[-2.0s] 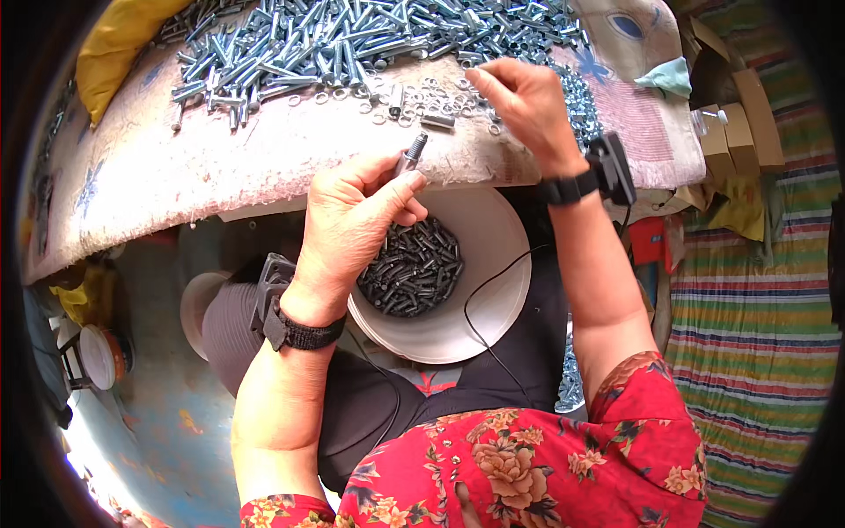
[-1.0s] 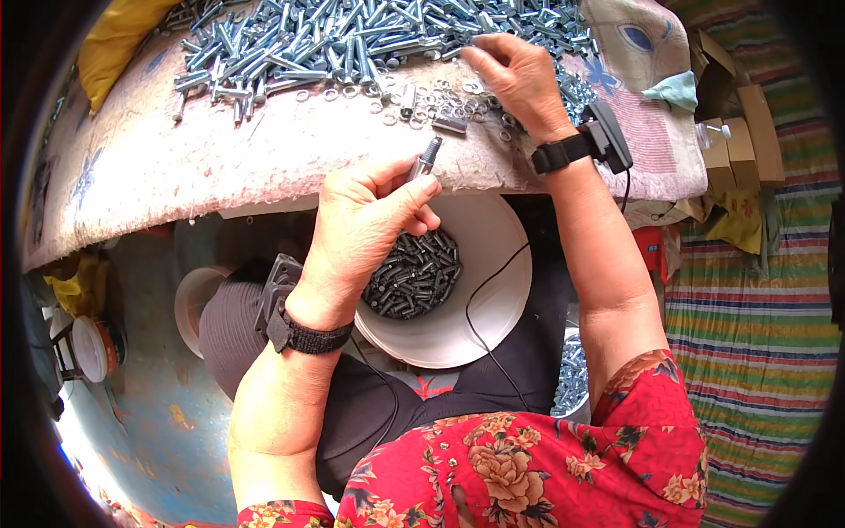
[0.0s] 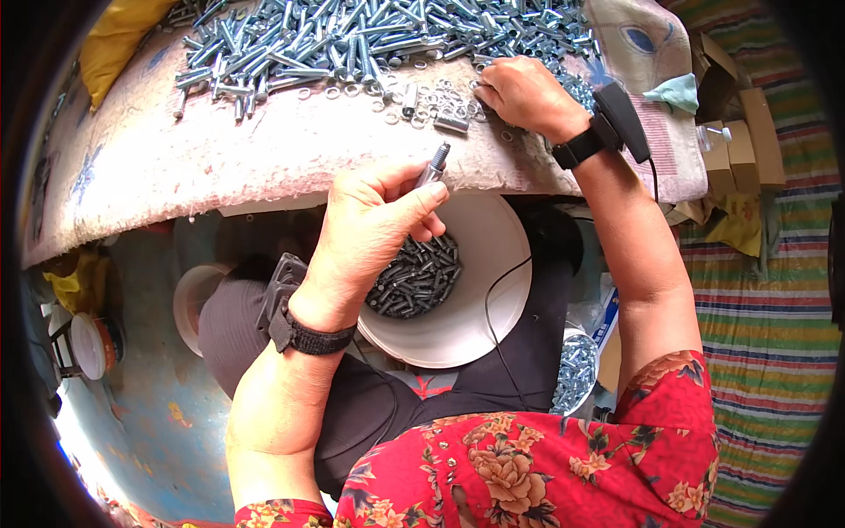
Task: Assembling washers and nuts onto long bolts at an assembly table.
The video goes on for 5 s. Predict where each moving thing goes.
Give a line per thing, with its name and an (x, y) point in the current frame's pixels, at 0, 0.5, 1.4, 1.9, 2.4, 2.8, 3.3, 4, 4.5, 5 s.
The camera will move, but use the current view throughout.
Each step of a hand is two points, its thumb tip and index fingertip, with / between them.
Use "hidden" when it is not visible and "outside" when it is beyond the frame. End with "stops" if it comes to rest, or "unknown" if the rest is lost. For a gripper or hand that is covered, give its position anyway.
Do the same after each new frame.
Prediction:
steel bolt with sleeve: (433, 168) (428, 153) (465, 196) (470, 182) (476, 187) (471, 196) (477, 191) (471, 207) (440, 160) (455, 223)
steel hex nut: hidden hidden hidden hidden (491, 175) (479, 197) (496, 184) (480, 207) (452, 146) hidden
steel washers: hidden hidden (472, 192) (472, 181) (474, 188) (472, 195) (477, 192) (475, 209) (440, 160) hidden
left hand: (440, 189)/(444, 167) (428, 171)/(441, 158) (468, 207)/(472, 199) (467, 196)/(471, 196) (470, 203)/(475, 195) (465, 209)/(470, 194) (472, 213)/(481, 194) (463, 223)/(467, 205) (434, 176)/(445, 172) (464, 227)/(464, 215)
right hand: (480, 87)/(495, 88) (477, 77)/(486, 80) (485, 188)/(477, 194) (515, 123)/(507, 112) (503, 186)/(496, 163) (485, 192)/(496, 181) (498, 192)/(485, 167) (488, 180)/(512, 210) (462, 358)/(439, 308) (473, 215)/(490, 223)

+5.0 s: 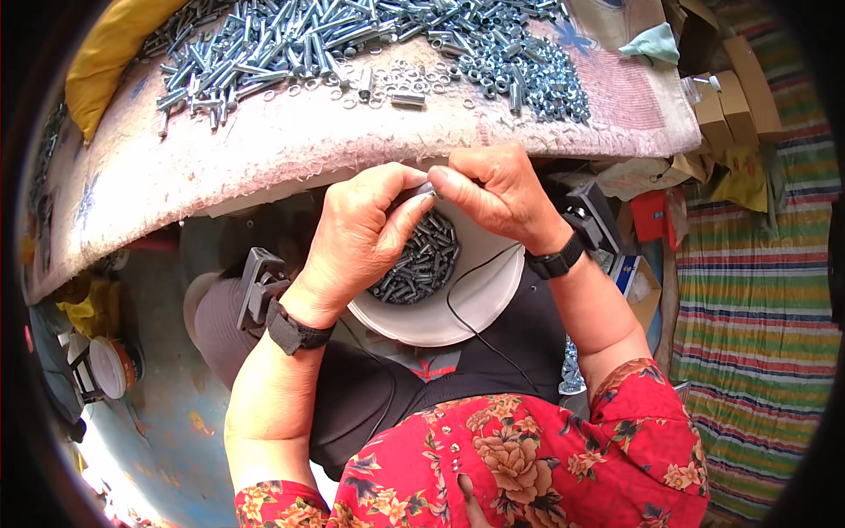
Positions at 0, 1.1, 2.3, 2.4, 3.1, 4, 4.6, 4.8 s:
steel bolt with sleeve: (420, 191) (437, 189) (454, 201) (456, 203) hidden hidden hidden hidden
steel hex nut: hidden (454, 184) (473, 206) (474, 207) hidden hidden hidden hidden
steel sleeve: (407, 98) (407, 98) (407, 98) (407, 98) (407, 98) (406, 102) (439, 114) (416, 159)
long steel bolt: hidden hidden hidden hidden hidden (388, 143) (397, 153) (406, 171)
steel washers: hidden (445, 188) (469, 205) (470, 206) hidden hidden hidden hidden
left hand: (428, 194)/(428, 184) (434, 203)/(436, 191) (435, 183)/(415, 200) (441, 186)/(421, 199) (427, 186)/(416, 158) (380, 165)/(398, 160) (392, 169)/(403, 162) (405, 184)/(411, 169)
right hand: (436, 181)/(458, 189) (455, 200)/(455, 173) (467, 206)/(466, 209) (472, 205)/(467, 214) (467, 40)/(479, 40) (411, 108)/(417, 95) (452, 107)/(440, 99) (430, 149)/(423, 141)

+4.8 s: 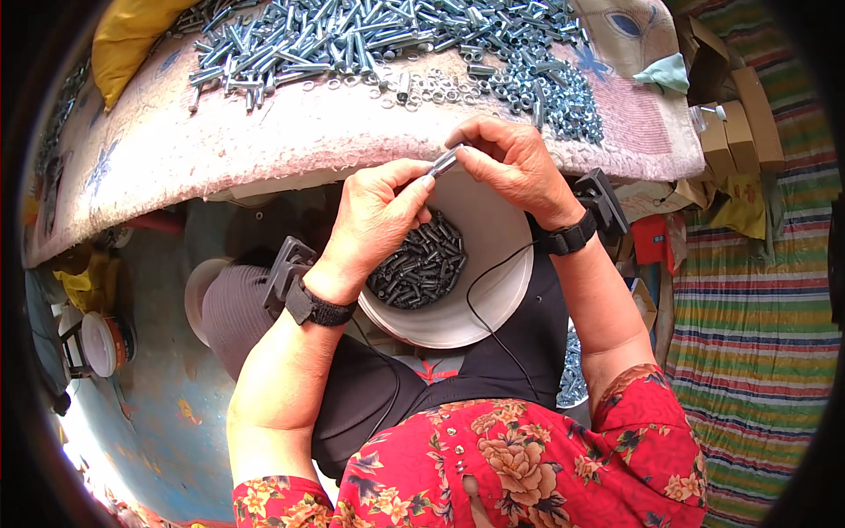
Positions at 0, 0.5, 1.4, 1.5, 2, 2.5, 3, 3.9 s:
steel sleeve: (444, 162) (439, 160) (430, 156) (428, 153) (424, 154) (429, 151) (437, 160) (446, 161)
long steel bolt: (432, 173) (432, 164) (433, 147) (430, 144) (425, 144) (431, 142) (440, 151) (453, 154)
left hand: (430, 185)/(435, 172) (440, 217)/(444, 206) (421, 165)/(434, 157) (418, 163)/(431, 154) (412, 164)/(424, 155) (420, 161)/(432, 152) (425, 168)/(437, 160) (442, 173)/(446, 164)
right hand: (458, 154)/(451, 146) (436, 196)/(459, 207) (493, 67)/(496, 64) (491, 66)/(495, 64) (489, 74)/(495, 68) (503, 112)/(507, 111) (488, 107)/(493, 106) (478, 143)/(451, 133)

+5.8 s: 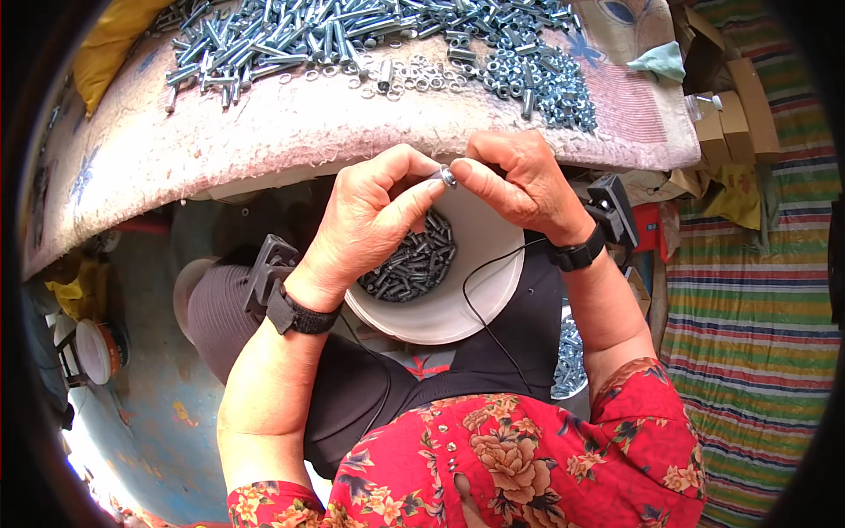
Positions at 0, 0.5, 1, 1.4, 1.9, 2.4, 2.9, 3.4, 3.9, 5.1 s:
steel sleeve: (437, 180) (443, 183) (466, 197) (424, 156) (440, 193) (436, 174) (445, 173) (435, 170) (440, 179) hidden
long steel bolt: (445, 177) (453, 177) (482, 196) (433, 148) (455, 190) (448, 174) (453, 174) (446, 174) (446, 181) hidden
steel hex nut: hidden (466, 167) (498, 190) (447, 137) (460, 156) (473, 174) (472, 175) (469, 180) (461, 190) hidden
steel sleeve: (384, 75) (384, 75) (384, 75) (384, 75) (384, 75) (384, 75) (384, 75) (384, 75) (384, 75) (304, 44)
steel washers: (446, 177) (451, 179) (477, 196) (430, 152) (451, 190) (453, 174) (460, 174) (455, 176) (456, 187) hidden
left hand: (439, 187)/(439, 184) (440, 189)/(443, 192) (466, 203)/(467, 199) (420, 163)/(423, 160) (445, 200)/(444, 194) (412, 169)/(420, 173) (432, 167)/(432, 175) (404, 149)/(410, 164) (422, 162)/(421, 169) (301, 62)/(297, 59)
right hand: (457, 182)/(478, 170) (468, 184)/(468, 162) (566, 87)/(502, 71) (476, 153)/(492, 93) (460, 176)/(467, 171) (463, 189)/(469, 167) (487, 161)/(468, 181) (452, 196)/(467, 169) (471, 184)/(456, 188) (441, 85)/(443, 80)

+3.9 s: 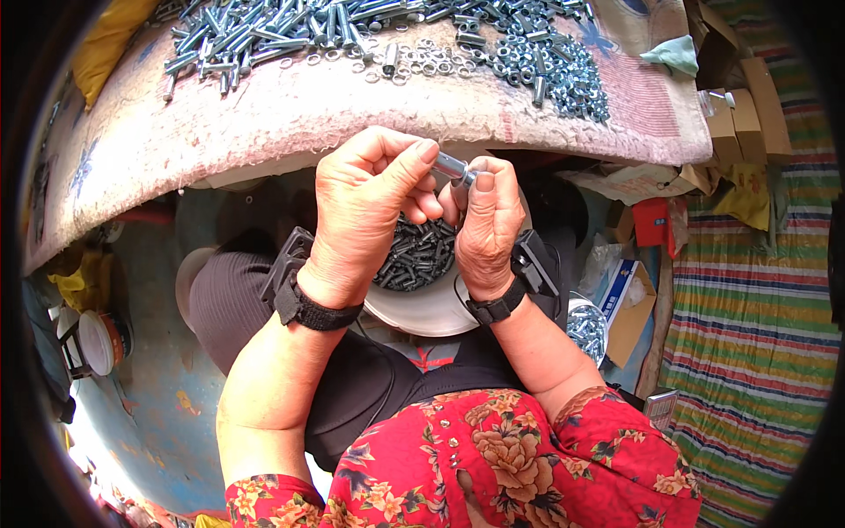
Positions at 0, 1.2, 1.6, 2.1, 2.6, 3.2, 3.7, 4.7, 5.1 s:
steel sleeve: (389, 59) (307, 26) (281, 38) (325, 44) (412, 95) (431, 133) (421, 124) (360, 123) (338, 131)
long steel bolt: hidden hidden hidden (416, 51) (431, 123) (422, 127) (411, 118) (357, 114) (337, 121)
left hand: (430, 148)/(430, 156) (305, 44)/(300, 42) (279, 61)/(276, 52) (317, 55)/(335, 47) (411, 105)/(419, 93) (420, 147)/(436, 141) (408, 135)/(417, 114) (348, 97)/(376, 99) (322, 102)/(357, 104)
right hand: (481, 172)/(465, 176) (451, 69)/(453, 64) (380, 44)/(385, 40) (422, 74)/(427, 67) (430, 140)/(439, 127) (433, 173)/(461, 142) (436, 165)/(448, 156) (417, 20)/(421, 11) (421, 24)/(429, 20)

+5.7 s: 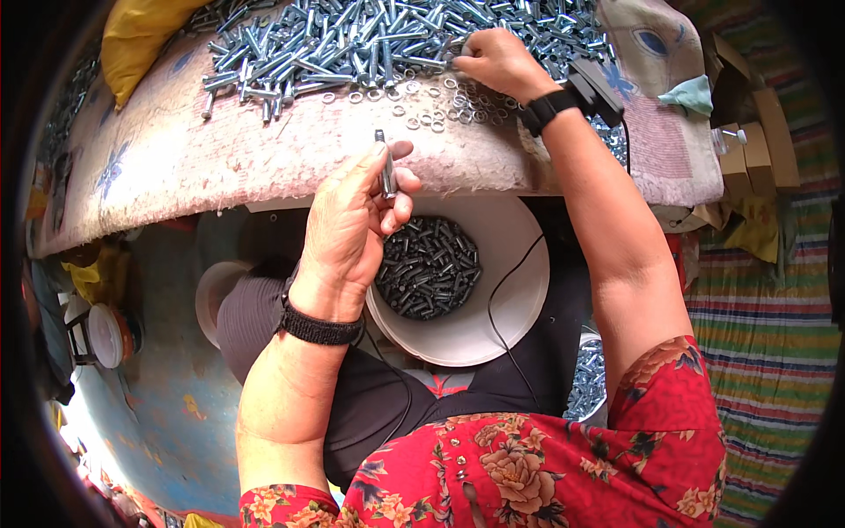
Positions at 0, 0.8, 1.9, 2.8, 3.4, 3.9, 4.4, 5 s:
steel sleeve: (387, 174) (378, 178) (497, 198) (492, 186) (481, 191) (476, 204) (469, 218) hidden
long steel bolt: (384, 162) (375, 165) (505, 193) (502, 173) (492, 183) (489, 196) (487, 211) hidden
steel hex nut: hidden hidden hidden (514, 161) (503, 175) (523, 209) hidden hidden
steel washers: hidden (405, 112) (508, 193) (497, 181) (486, 187) (482, 201) (478, 215) hidden
left hand: (373, 149)/(405, 149) (362, 150)/(392, 152) (496, 213)/(502, 193) (492, 192)/(500, 191) (479, 201)/(482, 188) (498, 223)/(502, 208) (467, 225)/(471, 220) (422, 165)/(428, 160)
right hand: (458, 63)/(465, 60) (409, 122)/(413, 113) (527, 186)/(506, 181) (517, 175)/(520, 159) (511, 186)/(514, 173) (563, 267)/(511, 178) (491, 225)/(490, 203) (557, 246)/(536, 257)

